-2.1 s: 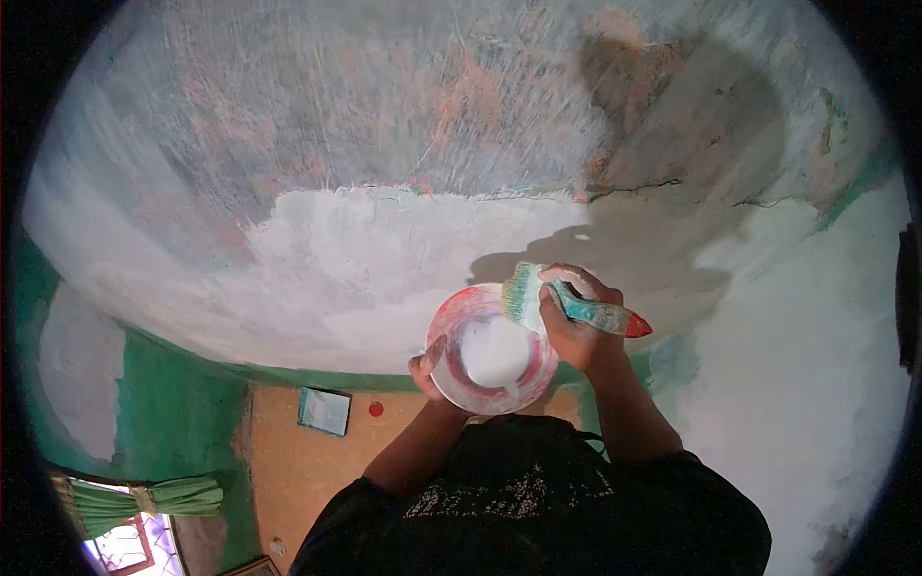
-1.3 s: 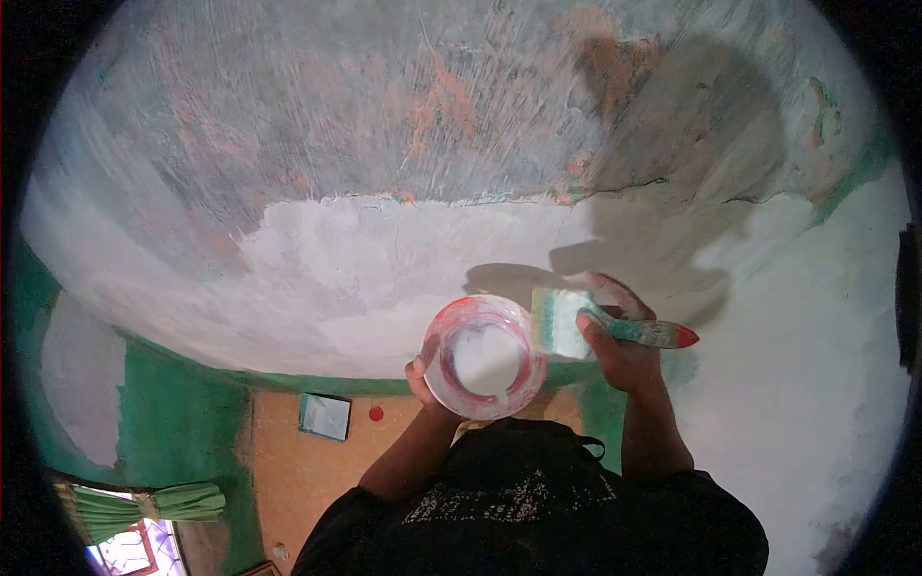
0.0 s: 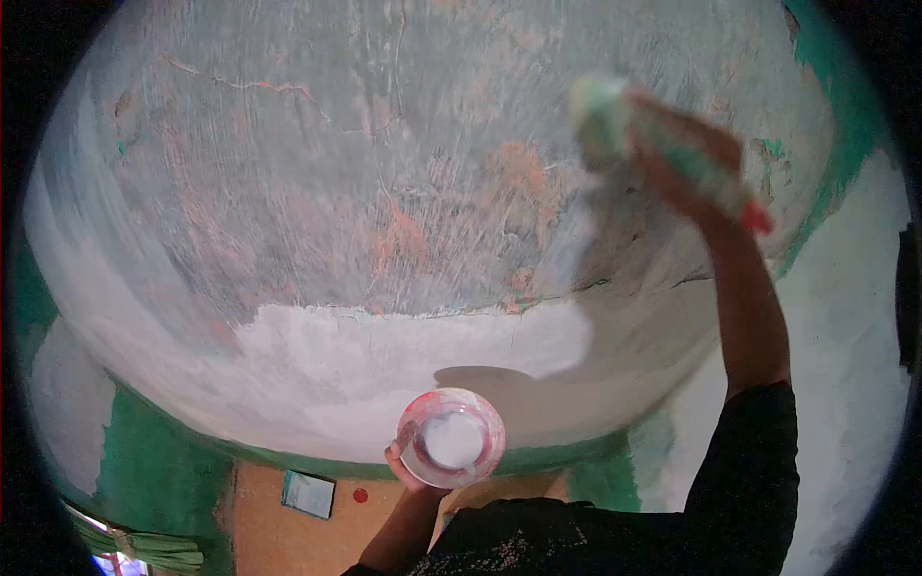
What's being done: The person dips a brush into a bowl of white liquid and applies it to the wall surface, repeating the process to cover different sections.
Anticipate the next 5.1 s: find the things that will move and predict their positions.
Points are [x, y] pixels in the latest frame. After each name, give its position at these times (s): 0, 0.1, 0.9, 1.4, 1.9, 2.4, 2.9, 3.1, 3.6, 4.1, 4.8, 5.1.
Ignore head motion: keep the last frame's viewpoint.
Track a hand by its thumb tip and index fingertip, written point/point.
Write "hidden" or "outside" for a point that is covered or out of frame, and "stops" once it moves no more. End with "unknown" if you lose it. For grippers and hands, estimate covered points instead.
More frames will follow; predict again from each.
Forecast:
red paint-stained bowl: [451, 438] [454, 438] [474, 438] [472, 437] [468, 438] [464, 442] [462, 445] [459, 447] [454, 444] [464, 442] [457, 443] [442, 447]
green paintbrush with red tip: [666, 148] [692, 112] [630, 163] [687, 119] [587, 297] [544, 312] [616, 151] [527, 346] [560, 224] [650, 169] [596, 132] [518, 347]
left hand: [391, 441]/[429, 402] [396, 441]/[431, 402] [416, 442]/[460, 400] [413, 442]/[460, 396] [408, 440]/[452, 401] [405, 447]/[452, 408] [403, 450]/[447, 409] [402, 451]/[445, 410] [398, 447]/[443, 407] [403, 443]/[451, 403] [397, 443]/[444, 405] [381, 449]/[430, 410]
right hand: [632, 150]/[630, 96] [647, 109]/[651, 65] [625, 148]/[599, 121] [639, 137]/[628, 92] [570, 298]/[538, 283] [539, 317]/[508, 302] [601, 133]/[575, 100] [524, 343]/[492, 336] [561, 220]/[528, 191] [602, 165]/[593, 119] [578, 140]/[553, 98] [511, 355]/[477, 342]

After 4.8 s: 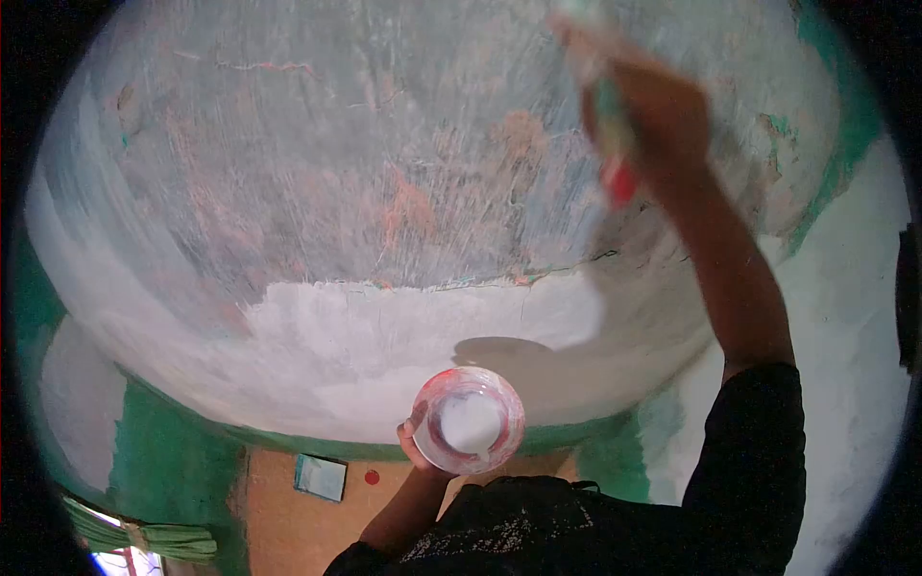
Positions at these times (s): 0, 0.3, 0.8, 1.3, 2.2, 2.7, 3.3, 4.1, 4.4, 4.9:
red paint-stained bowl: [468, 420] [453, 424] [455, 424] [455, 424] [455, 424] [468, 423] [452, 424] [434, 427] [427, 427] [421, 427]
green paintbrush with red tip: [602, 94] [529, 318] [539, 241] [637, 89] [583, 291] [668, 125] outside [541, 154] [533, 260] [512, 294]
left hand: [406, 420]/[455, 381] [390, 427]/[441, 386] [387, 422]/[440, 386] [384, 420]/[440, 384] [385, 418]/[441, 386] [392, 413]/[453, 381] [380, 419]/[436, 385] unknown
right hand: [584, 103]/[556, 59] [522, 327]/[487, 313] [534, 249]/[496, 225] [584, 94]/[575, 53] [577, 290]/[545, 275] [651, 115]/[630, 80] outside [544, 144]/[492, 125] [537, 275]/[492, 258] [504, 298]/[463, 288]

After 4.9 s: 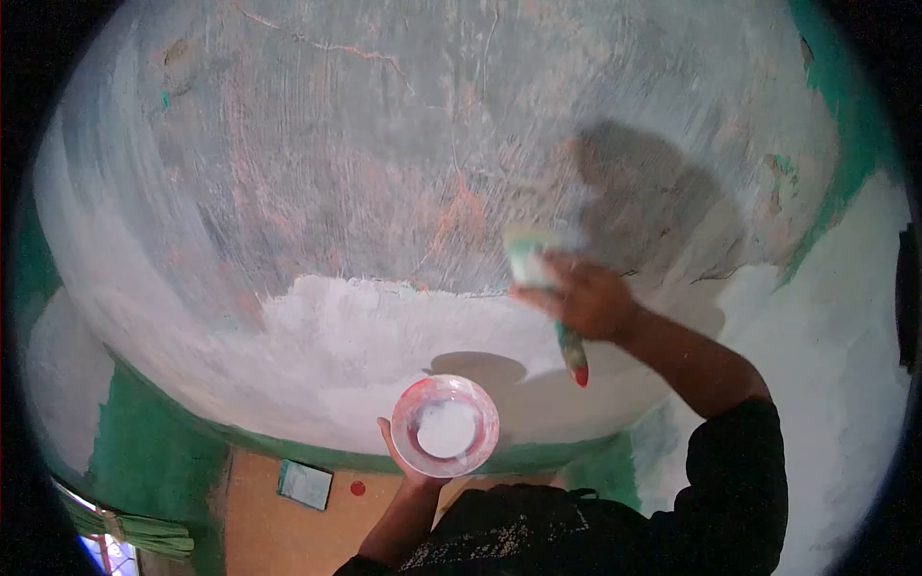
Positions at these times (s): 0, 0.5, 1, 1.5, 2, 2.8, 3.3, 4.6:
red paint-stained bowl: [445, 426] [440, 421] [461, 425] [479, 421] [481, 426] [478, 426] [459, 424] [440, 426]
green paintbrush with red tip: [553, 300] [665, 197] [707, 297] [640, 322] [565, 334] [558, 333] [555, 335] [560, 284]
left hand: [377, 421]/[427, 389] [373, 412]/[428, 383] [394, 413]/[452, 384] [413, 413]/[477, 382] [420, 426]/[473, 397] [416, 428]/[468, 394] [397, 423]/[452, 391] [381, 418]/[436, 391]
right hand: [543, 303]/[513, 292] [636, 188]/[626, 146] [689, 275]/[701, 258] [633, 308]/[644, 296] [545, 330]/[554, 302] [540, 324]/[540, 307] [543, 320]/[545, 301] [544, 269]/[536, 242]

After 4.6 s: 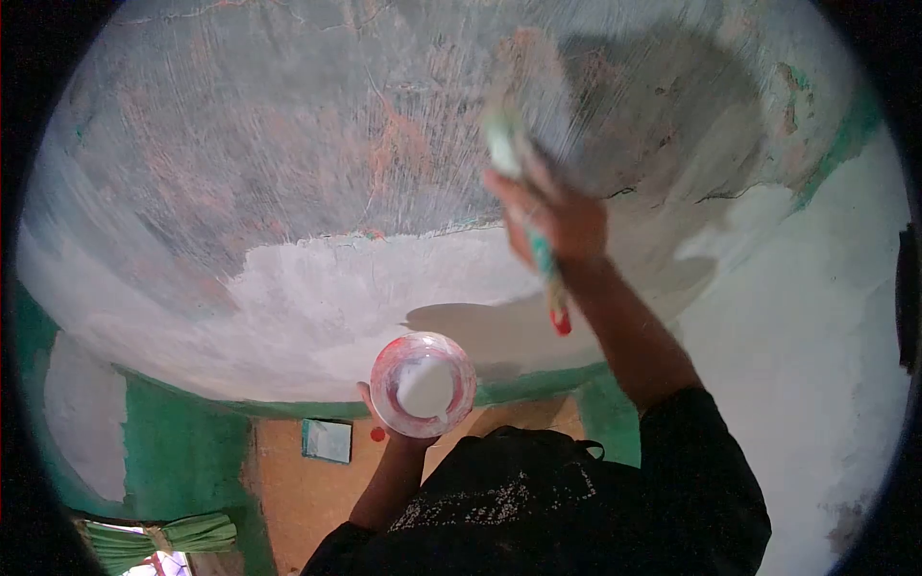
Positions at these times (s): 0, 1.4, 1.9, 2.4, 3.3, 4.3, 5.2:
red paint-stained bowl: [422, 384] [427, 382] [431, 385] [421, 389] [461, 374] [515, 370] [526, 352]
green paintbrush with red tip: [529, 213] [546, 245] outside [582, 216] [752, 168] [681, 258] [734, 236]
left hand: [358, 385]/[412, 346] [357, 381]/[408, 340] [363, 383]/[412, 345] [356, 388]/[409, 349] [390, 358]/[454, 332] [458, 343]/[509, 322] [472, 331]/[522, 311]
right hand: [508, 196]/[490, 166] [518, 245]/[514, 221] outside [553, 216]/[528, 183] [738, 150]/[751, 122] [673, 242]/[677, 226] [731, 212]/[740, 211]

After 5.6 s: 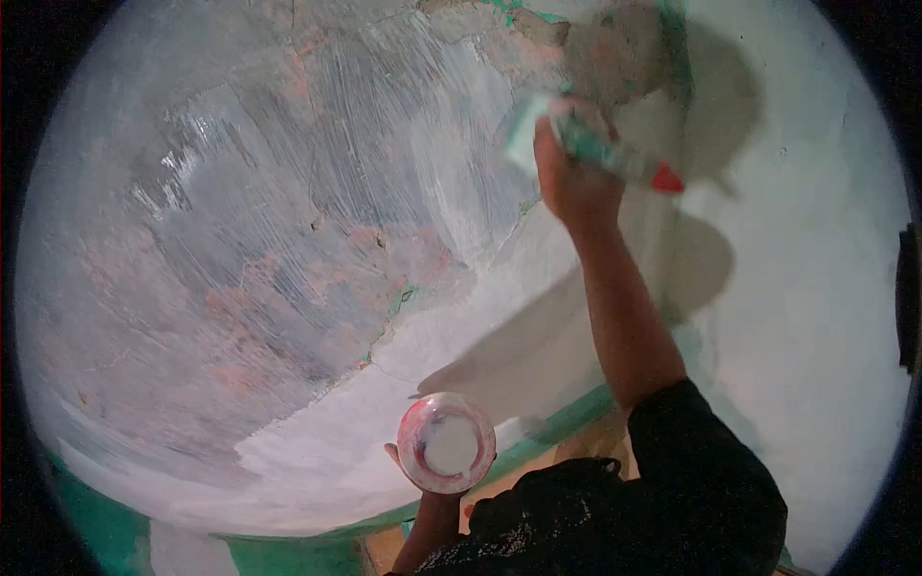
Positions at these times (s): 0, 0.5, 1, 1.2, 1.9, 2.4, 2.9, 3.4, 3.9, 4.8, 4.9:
red paint-stained bowl: [447, 442] [454, 453] [455, 457] [447, 459] [441, 461] [444, 458] [460, 449] [461, 449] [432, 455] [376, 481] [370, 485]
green paintbrush with red tip: [588, 145] [584, 233] [555, 209] [552, 264] [557, 254] [569, 219] [577, 60] [597, 140] [382, 224] [359, 344] [348, 353]
left hand: [385, 451]/[429, 412] [396, 460]/[441, 420] [395, 467]/[441, 423] [391, 466]/[433, 425] [385, 472]/[426, 427] [387, 468]/[428, 424] [401, 457]/[443, 415] [400, 457]/[444, 414] [372, 477]/[414, 424] [331, 505]/[371, 445] [325, 504]/[367, 447]
right hand: [534, 131]/[548, 114] [549, 217]/[564, 203] [518, 196]/[535, 155] [512, 258]/[501, 209] [547, 257]/[500, 225] [562, 209]/[521, 185] [548, 61]/[505, 22] [570, 142]/[522, 106] [387, 247]/[338, 234] [363, 346]/[335, 353] [354, 364]/[328, 361]

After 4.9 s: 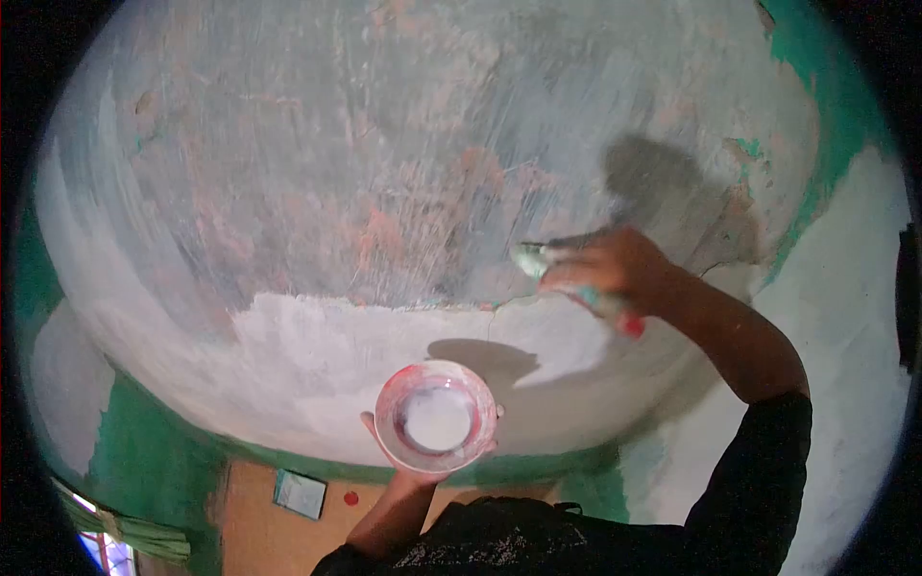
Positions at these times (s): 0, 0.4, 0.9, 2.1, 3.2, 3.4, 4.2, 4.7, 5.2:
red paint-stained bowl: [435, 418] [416, 421] [402, 423] [438, 385] [429, 392] [418, 390] [436, 398] [459, 406] [462, 406]
green paintbrush with red tip: [579, 288] [463, 376] [414, 382] [679, 54] [653, 101] [604, 267] [656, 236] [632, 169] outside
left hand: [359, 415]/[454, 380] [322, 423]/[418, 372] [310, 424]/[411, 366] [341, 367]/[473, 336] [346, 385]/[463, 354] [334, 387]/[451, 353] [354, 393]/[466, 363] [377, 395]/[488, 369] [380, 395]/[488, 368]
right hand: [571, 299]/[553, 283] [448, 422]/[418, 390] [414, 428]/[389, 400] [658, 64]/[642, 31] [655, 114]/[635, 74] [617, 267]/[576, 247] [655, 245]/[628, 202] [627, 162]/[598, 136] [657, 8]/outside

